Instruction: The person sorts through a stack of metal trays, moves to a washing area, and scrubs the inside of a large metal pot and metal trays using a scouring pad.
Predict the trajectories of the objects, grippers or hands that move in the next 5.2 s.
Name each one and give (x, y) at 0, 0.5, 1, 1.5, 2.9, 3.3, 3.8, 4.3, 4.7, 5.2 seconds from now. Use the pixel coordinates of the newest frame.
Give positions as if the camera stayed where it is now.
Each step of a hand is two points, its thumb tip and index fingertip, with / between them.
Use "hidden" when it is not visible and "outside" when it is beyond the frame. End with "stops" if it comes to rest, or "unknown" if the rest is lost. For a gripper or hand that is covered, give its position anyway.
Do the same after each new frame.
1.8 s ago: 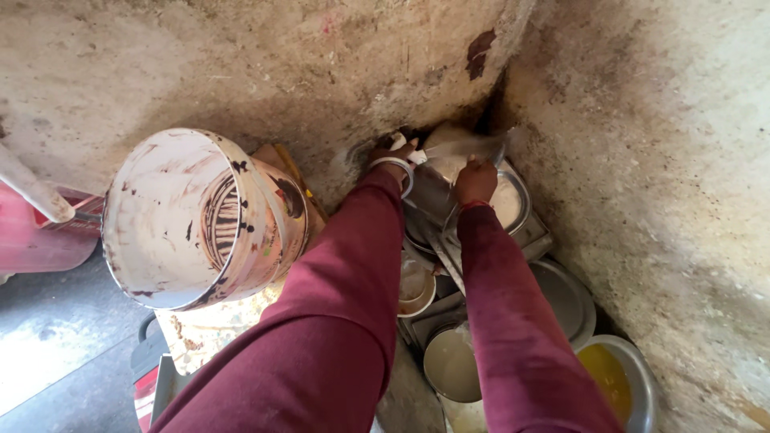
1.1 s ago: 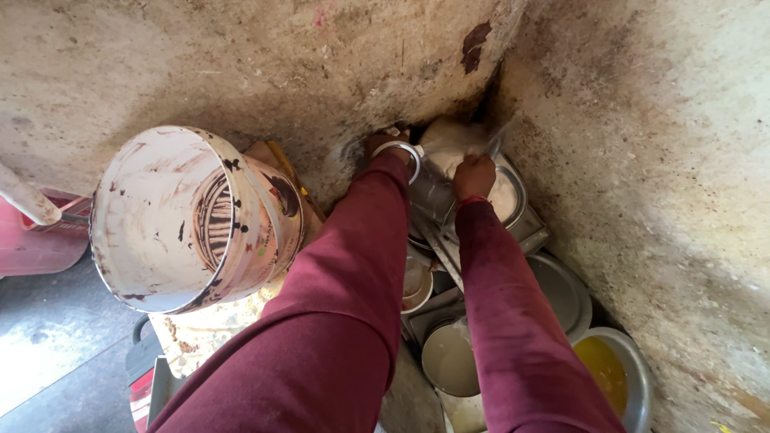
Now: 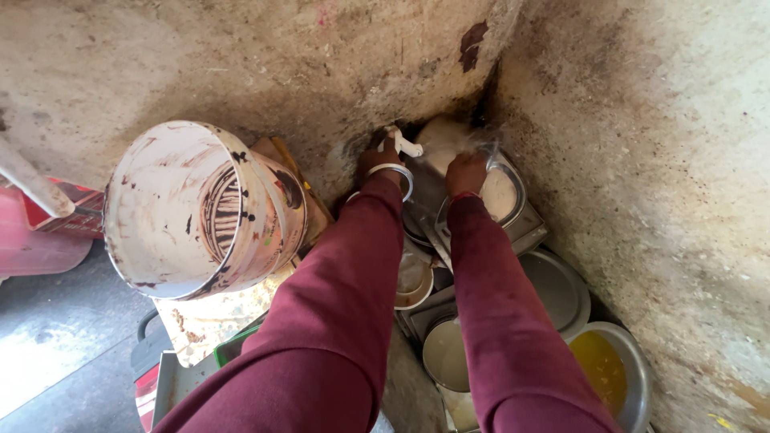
large steel pot: (445, 156) (450, 157) (448, 161) (451, 159) (499, 219) (464, 205) (482, 213) (483, 180) (470, 211) (527, 311)
white plastic tap: (401, 141) (406, 142) (407, 144) (408, 145) (360, 180) stops
left hand: (394, 130)/(397, 160) (407, 134)/(394, 149) (408, 130)/(396, 146) (407, 129)/(396, 144) (460, 214)/(418, 199) (477, 234)/(450, 235) (533, 309)/(480, 263) (534, 413)/(497, 340) outside/(457, 361) (455, 236)/(455, 232)
right hand: (463, 153)/(468, 156) (461, 154)/(463, 161) (463, 158)/(467, 165) (468, 155)/(477, 156) (471, 299)/(472, 292) (496, 253)/(482, 243) (493, 275)/(494, 258) (524, 215)/(501, 219) (447, 196)/(467, 193) (560, 368)/(577, 341)

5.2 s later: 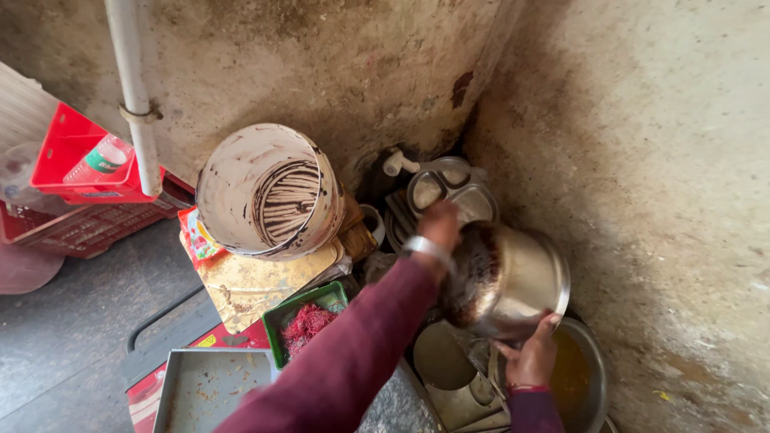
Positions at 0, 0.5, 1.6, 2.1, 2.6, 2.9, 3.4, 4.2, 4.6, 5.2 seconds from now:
large steel pot: (508, 279) (486, 328) (494, 319) (491, 336) (497, 333) (501, 341) (519, 367) outside outside outside
red scouring pad: (308, 327) (308, 327) (308, 327) (308, 327) (308, 327) (308, 327) (308, 327) (308, 327) (308, 327) (288, 332)
left hand: (460, 211)/(458, 212) (407, 160)/(406, 162) (397, 159)/(391, 155) (405, 159)/(392, 158) (411, 154)/(389, 155) (432, 154)/(401, 154) outside/(499, 361) outside outside outside
right hand: (534, 314)/(544, 304) (534, 357)/(517, 356) (530, 346)/(515, 346) (527, 361)/(508, 364) (532, 363)/(513, 364) (538, 367)/(522, 366) (551, 401)/(525, 386) outside outside (283, 340)/(296, 319)

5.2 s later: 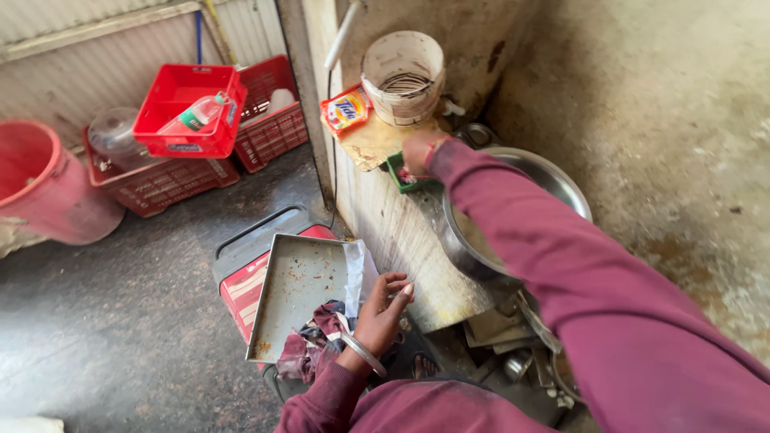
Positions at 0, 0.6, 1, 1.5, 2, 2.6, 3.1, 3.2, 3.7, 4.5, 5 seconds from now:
large steel pot: (511, 210) (511, 210) (512, 220) (576, 234) (582, 227) (566, 214) (571, 200) (560, 208) (565, 191) (530, 204) (519, 203)
red scouring pad: (408, 174) (419, 140) (543, 225) (508, 265) hidden hidden (488, 239) (490, 238) (495, 230) hidden hidden
left hand: (408, 290)/(404, 278) (401, 249)/(399, 243) (450, 201)/(440, 187) (534, 174)/(565, 160) (547, 171)/(567, 162) (528, 158)/(557, 147) (547, 151)/(571, 139) (547, 153)/(565, 150) (520, 143)/(530, 107) (559, 173)/(568, 168) (536, 155)/(538, 153)
right hand: (408, 174)/(413, 166) (428, 123)/(424, 116) (565, 198)/(559, 189) (512, 270)/(508, 258) (458, 233)/(454, 221) (452, 212)/(455, 184) (486, 238)/(482, 221) (471, 231)/(470, 207) (503, 241)/(489, 220) (462, 257)/(458, 244) (448, 259)/(448, 226)

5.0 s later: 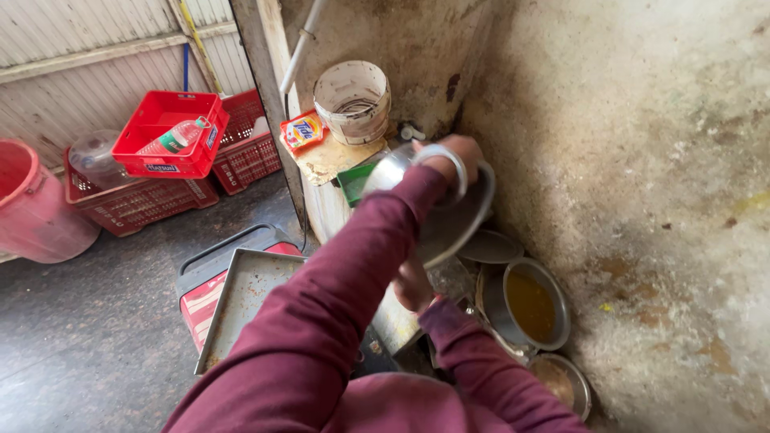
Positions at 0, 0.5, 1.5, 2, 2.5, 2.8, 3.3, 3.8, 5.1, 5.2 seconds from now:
large steel pot: (436, 207) (445, 208) (459, 207) (454, 220) (436, 211) (447, 210) (432, 220) (441, 213) (449, 215) (452, 212)
red scouring pad: hidden (413, 254) (440, 237) (457, 206) (476, 172) (448, 253) (487, 183) hidden hidden hidden
left hand: (465, 170)/(468, 169) (426, 163)/(446, 141) (460, 158)/(489, 139) (492, 166)/(493, 163) (483, 153)/(481, 155) (487, 150)/(487, 151) (475, 159)/(475, 161) (485, 162)/(485, 162) stops
right hand: (381, 264)/(381, 233) (406, 278)/(405, 254) (443, 238)/(444, 203) (420, 212)/(413, 206) (497, 193)/(482, 189) (436, 270)/(437, 255) (495, 172)/(487, 163) (427, 191)/(433, 176) (431, 209)/(434, 194) (406, 226)/(408, 213)

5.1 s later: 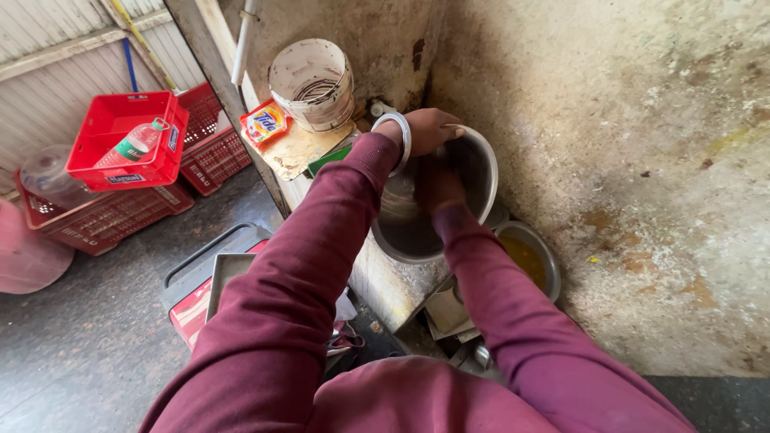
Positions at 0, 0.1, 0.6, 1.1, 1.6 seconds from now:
large steel pot: (433, 195) (436, 191) (427, 212) (432, 214) (426, 201)
red scouring pad: hidden hidden (542, 216) (492, 194) (483, 165)
left hand: (460, 133)/(458, 129) (462, 134)/(461, 129) (489, 180)/(478, 148) (467, 173)/(452, 179) (419, 168)/(397, 172)
right hand: (415, 189)/(416, 174) (392, 211)/(392, 197) (567, 194)/(549, 187) (504, 171)/(491, 166) (494, 132)/(482, 154)

